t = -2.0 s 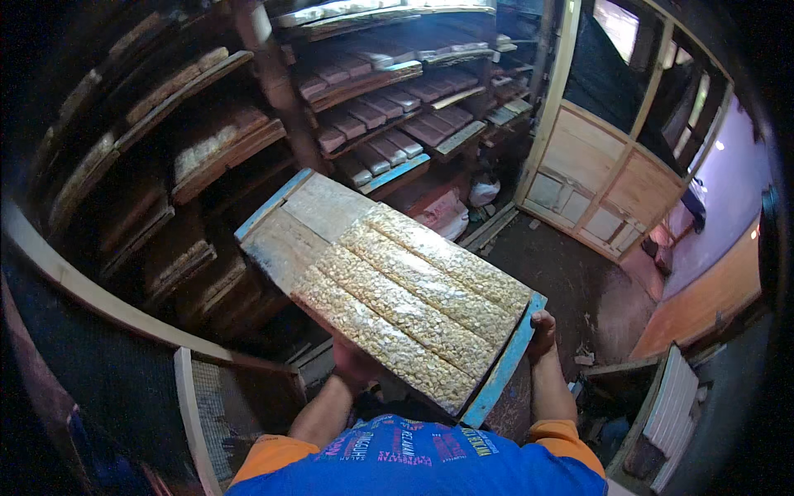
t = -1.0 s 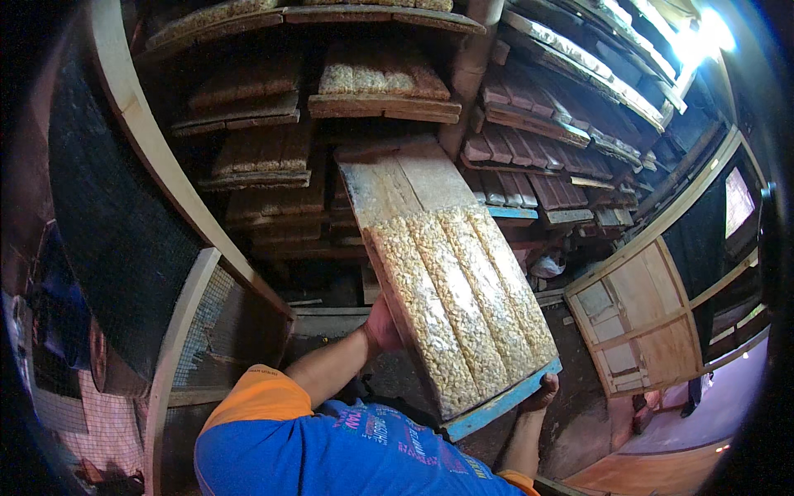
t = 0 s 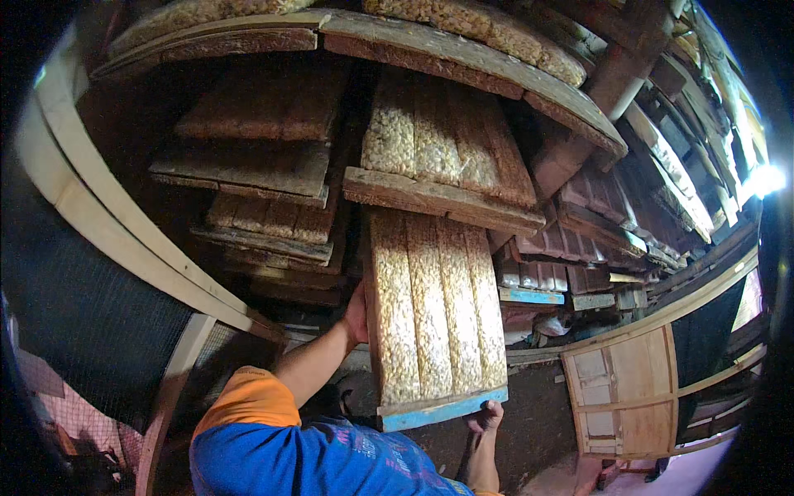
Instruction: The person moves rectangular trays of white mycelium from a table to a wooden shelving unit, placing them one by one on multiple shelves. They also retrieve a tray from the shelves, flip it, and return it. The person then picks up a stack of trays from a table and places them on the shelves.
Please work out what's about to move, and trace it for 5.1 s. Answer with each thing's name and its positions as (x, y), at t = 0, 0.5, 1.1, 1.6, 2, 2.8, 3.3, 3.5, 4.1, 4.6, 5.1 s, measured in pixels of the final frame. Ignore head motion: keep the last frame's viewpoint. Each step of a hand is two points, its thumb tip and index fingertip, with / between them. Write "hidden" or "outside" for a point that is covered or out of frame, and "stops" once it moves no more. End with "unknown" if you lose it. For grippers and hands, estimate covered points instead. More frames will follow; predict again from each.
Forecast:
blue-edged wooden tray of tempeh: (434, 273) (433, 276) (424, 267) (422, 272) (419, 263) (423, 265) (420, 276) (419, 279) (422, 290) (418, 287) (420, 278)
left hand: (368, 274)/(402, 281) (363, 265)/(393, 273) (355, 383)/(366, 359) (378, 394)/(375, 360) (349, 333)/(382, 336) (382, 286)/(409, 287) (376, 279)/(404, 281) (376, 276)/(405, 280) (384, 269)/(407, 292) (382, 280)/(402, 288) (380, 257)/(406, 263)
right hand: (490, 400)/(485, 398) (486, 397)/(483, 399) (474, 380)/(471, 373) (482, 375)/(480, 375) (486, 372)/(482, 371) (487, 395)/(483, 389) (503, 404)/(496, 387) (510, 412)/(507, 389) (513, 425)/(503, 405) (512, 406)/(506, 381) (511, 401)/(512, 373)

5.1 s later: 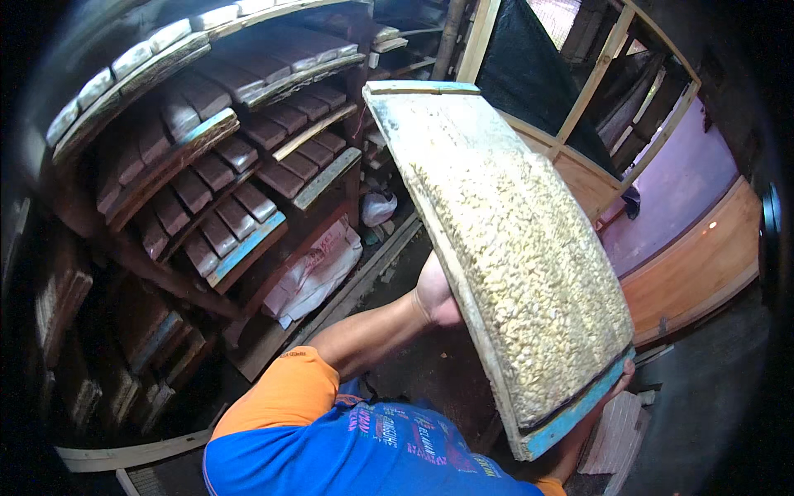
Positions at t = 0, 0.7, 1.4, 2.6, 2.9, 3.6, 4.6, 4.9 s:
blue-edged wooden tray of tempeh: (509, 242) (512, 300) (497, 138) (490, 71) (504, 67) (483, 23) (472, 14) (478, 15)
left hand: (459, 227)/(510, 233) (444, 205)/(519, 214) (422, 42)/(495, 52) (429, 79)/(475, 68) (488, 74)/(496, 60) (428, 16)/(431, 12) (453, 12)/(452, 11) (460, 15)/(456, 13)
right hand: (630, 359)/(616, 328) (637, 353)/(633, 325) (656, 252)/(643, 234) (584, 100)/(568, 88) (577, 89)/(562, 78) (523, 34)/(518, 30) (516, 22)/(510, 20) (519, 23)/(511, 19)

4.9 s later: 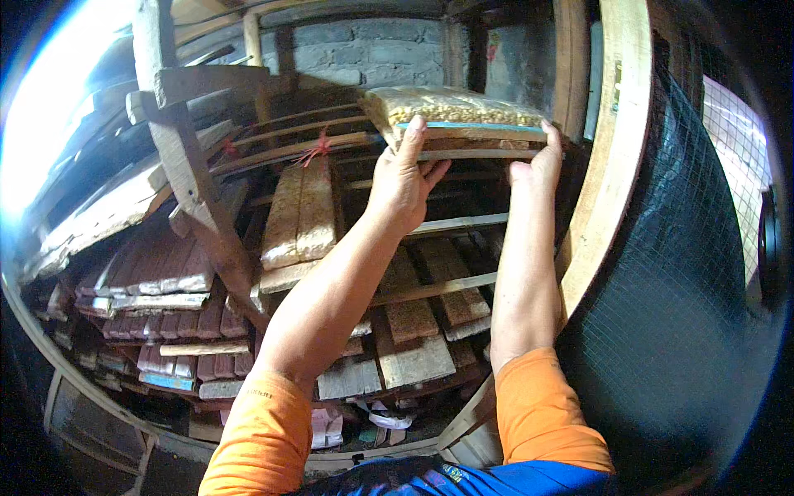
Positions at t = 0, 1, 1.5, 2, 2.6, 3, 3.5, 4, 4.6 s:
blue-edged wooden tray of tempeh: (457, 114) (463, 116) (463, 121) (429, 134) hidden hidden hidden hidden hidden
left hand: (414, 121)/(425, 122) (425, 121)/(434, 131) (427, 125)/(434, 135) (437, 274)/(438, 265) outside outside unknown
right hand: (547, 117)/(537, 116) (549, 118)/(538, 128) (543, 122)/(539, 135) (471, 265)/(481, 243) (386, 492)/(391, 493) outside (216, 484)/(219, 482) (160, 440)/(164, 440) (179, 443)/(183, 447)

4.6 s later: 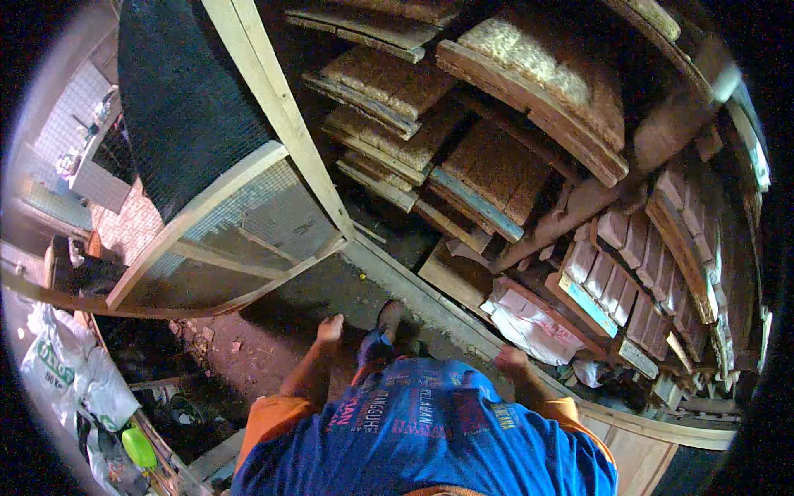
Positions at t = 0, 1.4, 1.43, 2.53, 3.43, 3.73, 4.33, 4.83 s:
blue-edged wooden tray of tempeh: (496, 171) (494, 173) (493, 174) (491, 183) (488, 194) (482, 204) stops
left hand: (341, 313)/(342, 315) (406, 228)/(404, 233) (406, 225)/(405, 230) (421, 187)/(430, 198) (416, 193)/(428, 203) (420, 186)/(436, 209) (426, 175)/(448, 199) (422, 171)/(445, 196)
right hand: (505, 346)/(500, 347) (493, 215)/(486, 221) (493, 215)/(487, 220) (485, 230)/(485, 233) (472, 259)/(471, 257) (461, 285)/(459, 284) (446, 308)/(447, 304) (444, 311)/(449, 302)

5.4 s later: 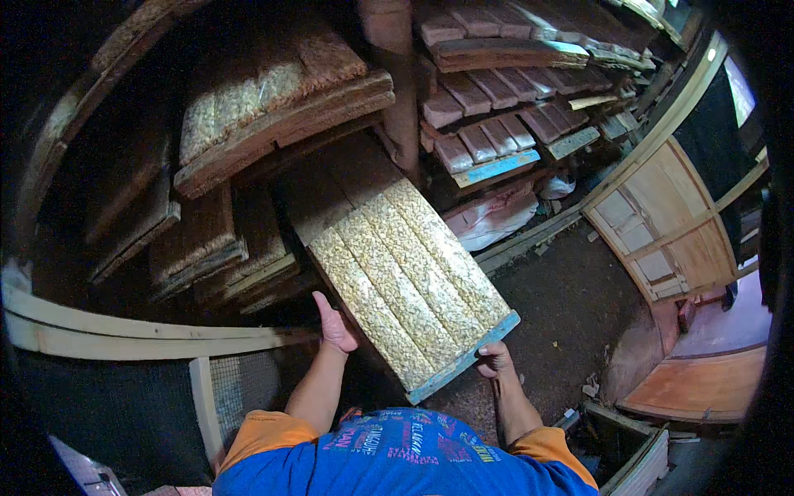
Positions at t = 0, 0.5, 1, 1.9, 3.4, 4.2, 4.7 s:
blue-edged wooden tray of tempeh: (391, 260) (457, 334) (575, 381) (657, 356) (725, 381) (749, 189) (738, 158)
left hand: (314, 292)/(359, 280) (379, 375)/(434, 358) (526, 437)/(561, 419) (618, 396)/(643, 370) (704, 385)/(710, 386) (716, 120)/(721, 111) (683, 73)/(694, 68)
right hand: (482, 350)/(473, 331) (551, 392)/(541, 377) (624, 435)/(618, 416) (661, 439)/(669, 417) unknown

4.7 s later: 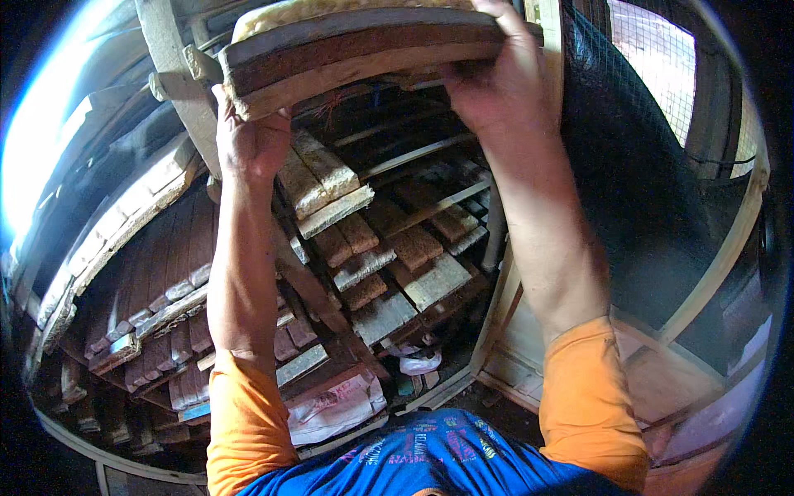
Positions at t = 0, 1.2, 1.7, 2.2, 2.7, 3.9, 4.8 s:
blue-edged wooden tray of tempeh: (366, 50) (331, 93) (325, 108) (334, 119) (323, 116) (301, 123) hidden
left hand: (222, 89)/(245, 65) (236, 116)/(246, 102) (233, 152)/(249, 126) (227, 171)/(250, 140) (233, 151)/(250, 131) (250, 163)/(269, 167) outside
right hand: (436, 40)/outside (382, 59)/(388, 65) (368, 81)/(373, 86) (363, 100)/(362, 100) (344, 95)/(340, 104) (367, 98)/(358, 107) (427, 460)/(437, 460)

